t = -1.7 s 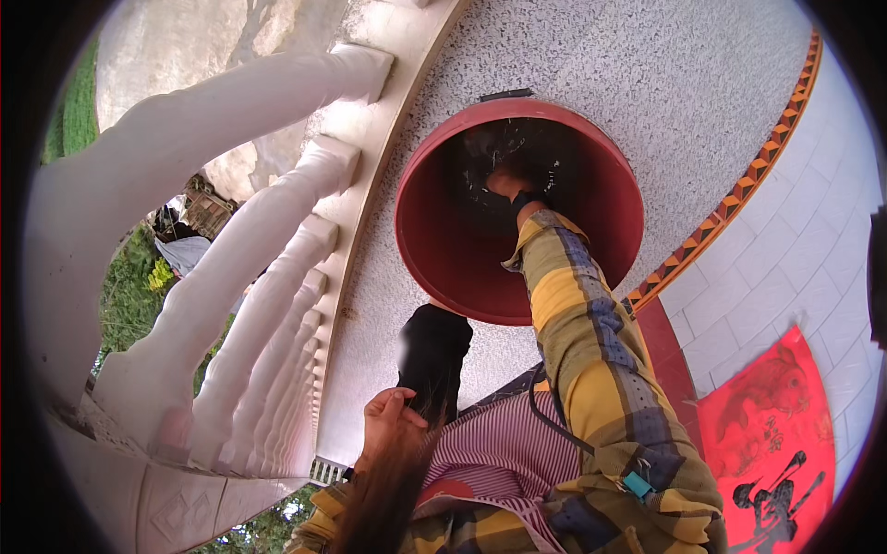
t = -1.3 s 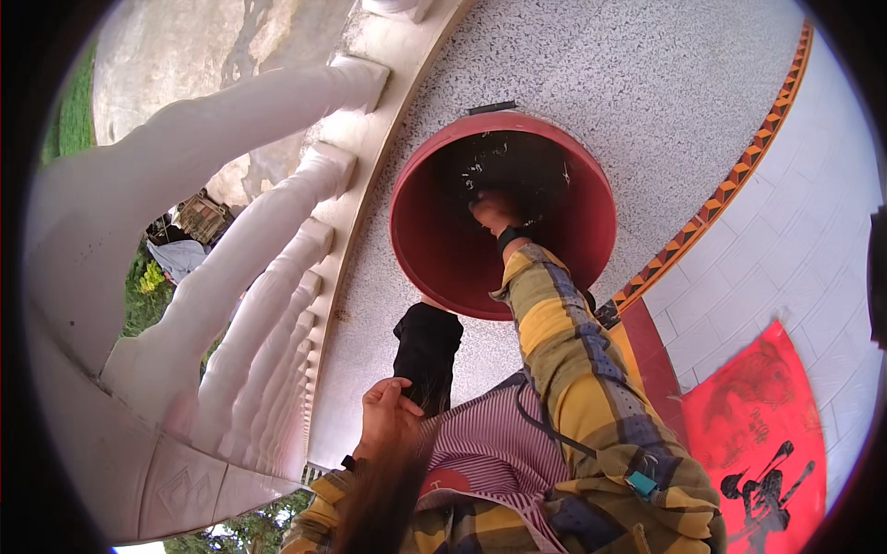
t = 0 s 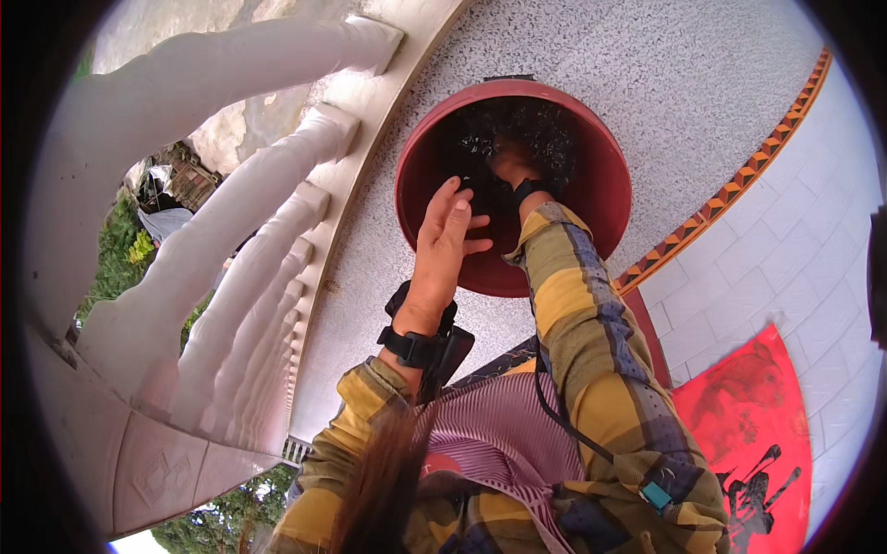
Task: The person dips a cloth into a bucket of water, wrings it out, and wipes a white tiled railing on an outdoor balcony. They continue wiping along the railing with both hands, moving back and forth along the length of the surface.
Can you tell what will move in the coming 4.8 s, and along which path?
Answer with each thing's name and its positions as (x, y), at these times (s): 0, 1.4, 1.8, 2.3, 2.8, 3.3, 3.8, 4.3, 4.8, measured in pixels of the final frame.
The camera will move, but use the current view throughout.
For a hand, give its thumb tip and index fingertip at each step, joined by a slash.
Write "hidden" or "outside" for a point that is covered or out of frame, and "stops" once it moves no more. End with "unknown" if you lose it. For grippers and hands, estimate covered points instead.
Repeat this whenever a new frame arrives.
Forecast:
dark brown cloth: (510, 144) (533, 149) (526, 145) (494, 202) (492, 217) (525, 144) (512, 168) (514, 283) (524, 273)
left hand: (461, 200)/(457, 180) (464, 212)/(445, 193) (466, 220)/(448, 194) (463, 187)/(448, 180) (486, 196)/(490, 181) (462, 215)/(460, 195) (470, 208)/(454, 194) (483, 206)/(493, 210) (500, 311)/(505, 254)
right hand: (495, 157)/(498, 141) (515, 158)/(522, 148) (507, 160)/(512, 154) (498, 226)/(507, 216) (506, 183)/(517, 199) (504, 152)/(509, 141) (517, 179)/(516, 164) (564, 317)/(555, 288) (583, 225)/(542, 206)

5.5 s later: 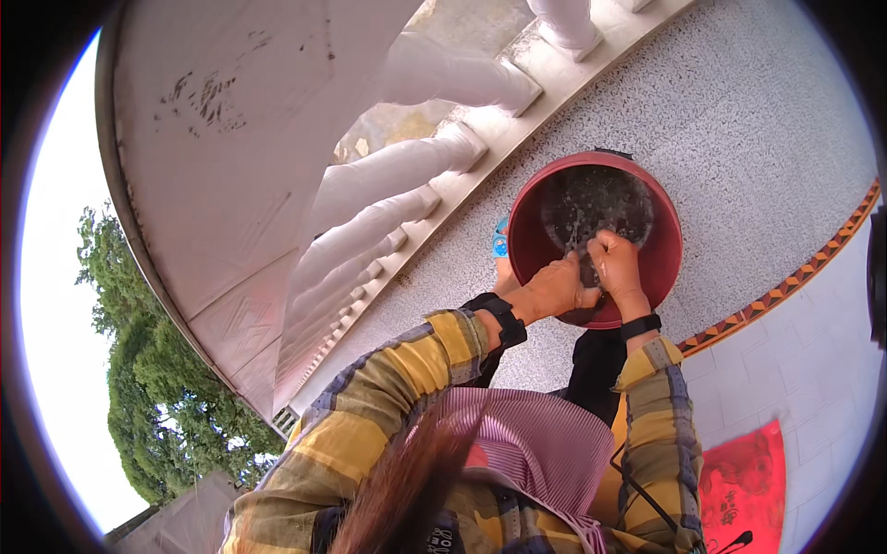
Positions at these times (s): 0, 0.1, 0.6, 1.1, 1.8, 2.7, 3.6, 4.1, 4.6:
dark brown cloth: (586, 277) (582, 279) (587, 329) (575, 339) (595, 383) (562, 383) (608, 131) (419, 66) (371, 158)
left hand: (599, 296)/(572, 258) (595, 298)/(568, 258) (612, 335)/(605, 245) (567, 283)/(578, 277) (609, 394)/(614, 383) (558, 443)/(561, 438) (230, 310)/(214, 326) (238, 286)/(213, 317) (237, 281)/(215, 314)
right hand: (591, 243)/(596, 251) (590, 244)/(596, 251) (620, 254)/(601, 238) (552, 395)/(594, 341) (651, 335)/(616, 340) (528, 361)/(539, 371) (630, 179)/(684, 104) (349, 151)/(441, 9) (337, 197)/(363, 81)

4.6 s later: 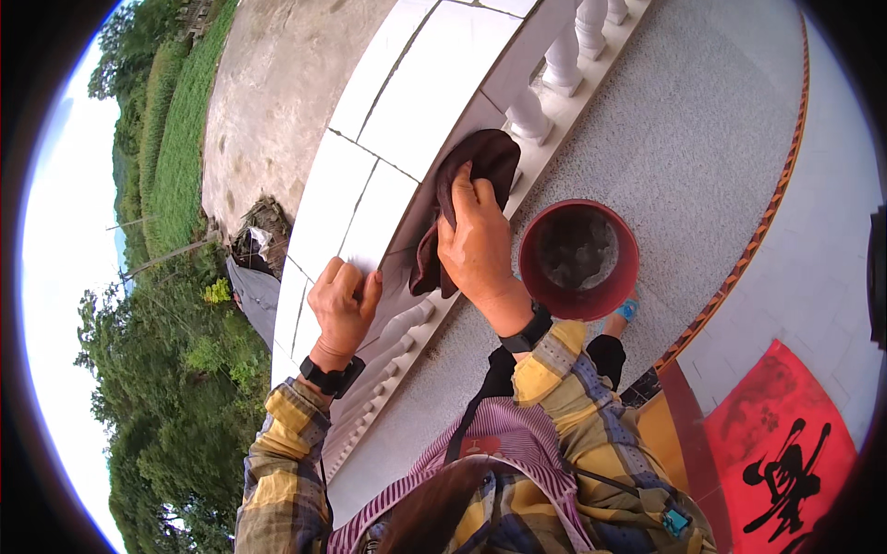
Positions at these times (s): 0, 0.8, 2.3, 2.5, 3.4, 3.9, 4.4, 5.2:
dark brown cloth: (467, 194) (480, 159) (457, 91) (456, 95) outside outside hidden hidden
left hand: (375, 271)/(354, 292) (383, 269)/(360, 290) (397, 235)/(391, 246) (446, 184)/(410, 146) outside unknown
right hand: (447, 216)/(465, 161) (458, 184)/(467, 146) (477, 105)/(453, 76) (478, 82)/(452, 75) (811, 171)/(805, 175) (807, 126)/(801, 133) (789, 123)/(789, 128) unknown

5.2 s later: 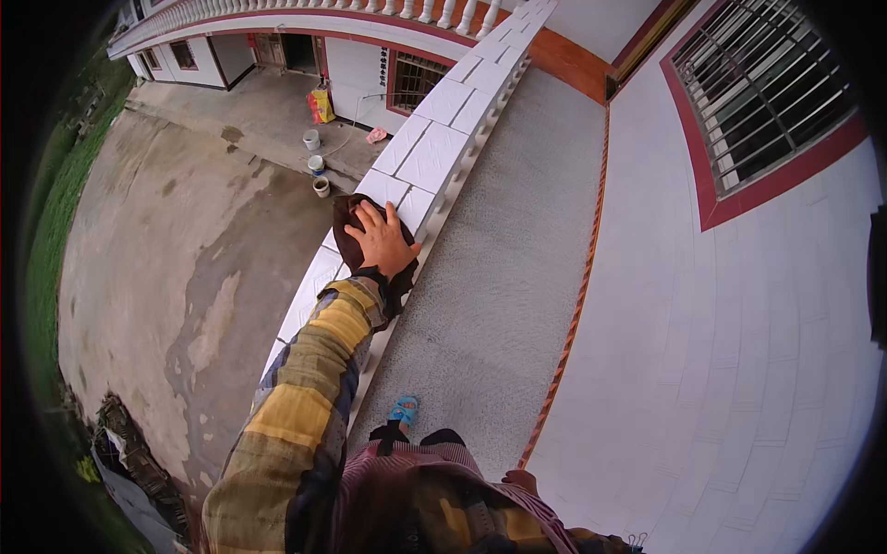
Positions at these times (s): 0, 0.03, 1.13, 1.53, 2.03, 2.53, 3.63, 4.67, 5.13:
dark brown cloth: (374, 249) (380, 240) (490, 69) (506, 48) (521, 30) (535, 14) (542, 6) (536, 13) (535, 14)
left hand: (416, 247)/(385, 204) (421, 237)/(391, 195) (513, 72)/(494, 52) (525, 52)/(509, 34) (536, 34)/(521, 20) (550, 21)/(539, 10) (555, 10)/(543, 1) (542, 14)/(529, 5) (544, 16)/(534, 10)
right hand: (504, 470)/(498, 474) (509, 468)/(502, 472) (578, 227)/(576, 232) (586, 195)/(589, 200) (604, 112)/(601, 116) (590, 90)/(588, 93) (575, 21)/(573, 23) (534, 8)/(531, 9) (532, 11)/(529, 9)

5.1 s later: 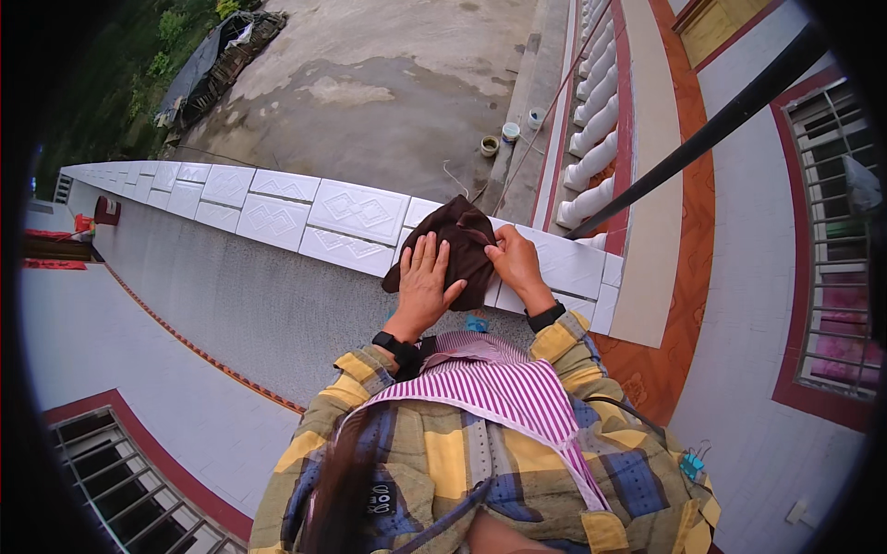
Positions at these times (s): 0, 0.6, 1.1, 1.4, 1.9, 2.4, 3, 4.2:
dark brown cloth: (449, 252) (450, 253) (456, 257) (454, 256) (498, 267) (489, 263) (439, 260) (438, 260)
left hand: (462, 283)/(444, 240) (449, 287)/(435, 249) (454, 290)/(439, 248) (452, 293)/(439, 250) (486, 314)/(484, 267) (482, 310)/(478, 264) (431, 284)/(412, 245) (437, 285)/(416, 244)
right hand: (483, 246)/(493, 238) (472, 245)/(482, 220) (485, 251)/(491, 226) (477, 259)/(484, 231) (522, 264)/(540, 240) (493, 252)/(513, 226) (537, 242)/(542, 236) (548, 228)/(545, 232)

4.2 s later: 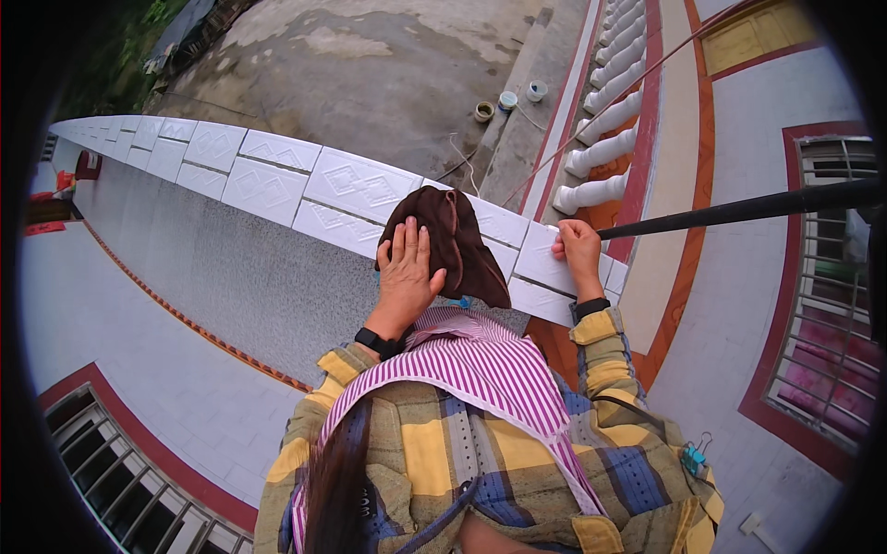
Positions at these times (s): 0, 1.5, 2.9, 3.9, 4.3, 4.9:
dark brown cloth: (443, 247) (447, 233) (285, 180) (161, 143) (136, 139) (108, 133)
left hand: (439, 272)/(422, 227) (429, 220)/(425, 185) (308, 204)/(261, 185) (162, 148)/(143, 143) (136, 144)/(121, 142) (107, 135)/(99, 136)
right hand: (558, 224)/(553, 226) (469, 220)/(473, 177) (277, 185)/(264, 165) (151, 142)/(150, 128) (125, 142)/(125, 130) (102, 135)/(103, 126)

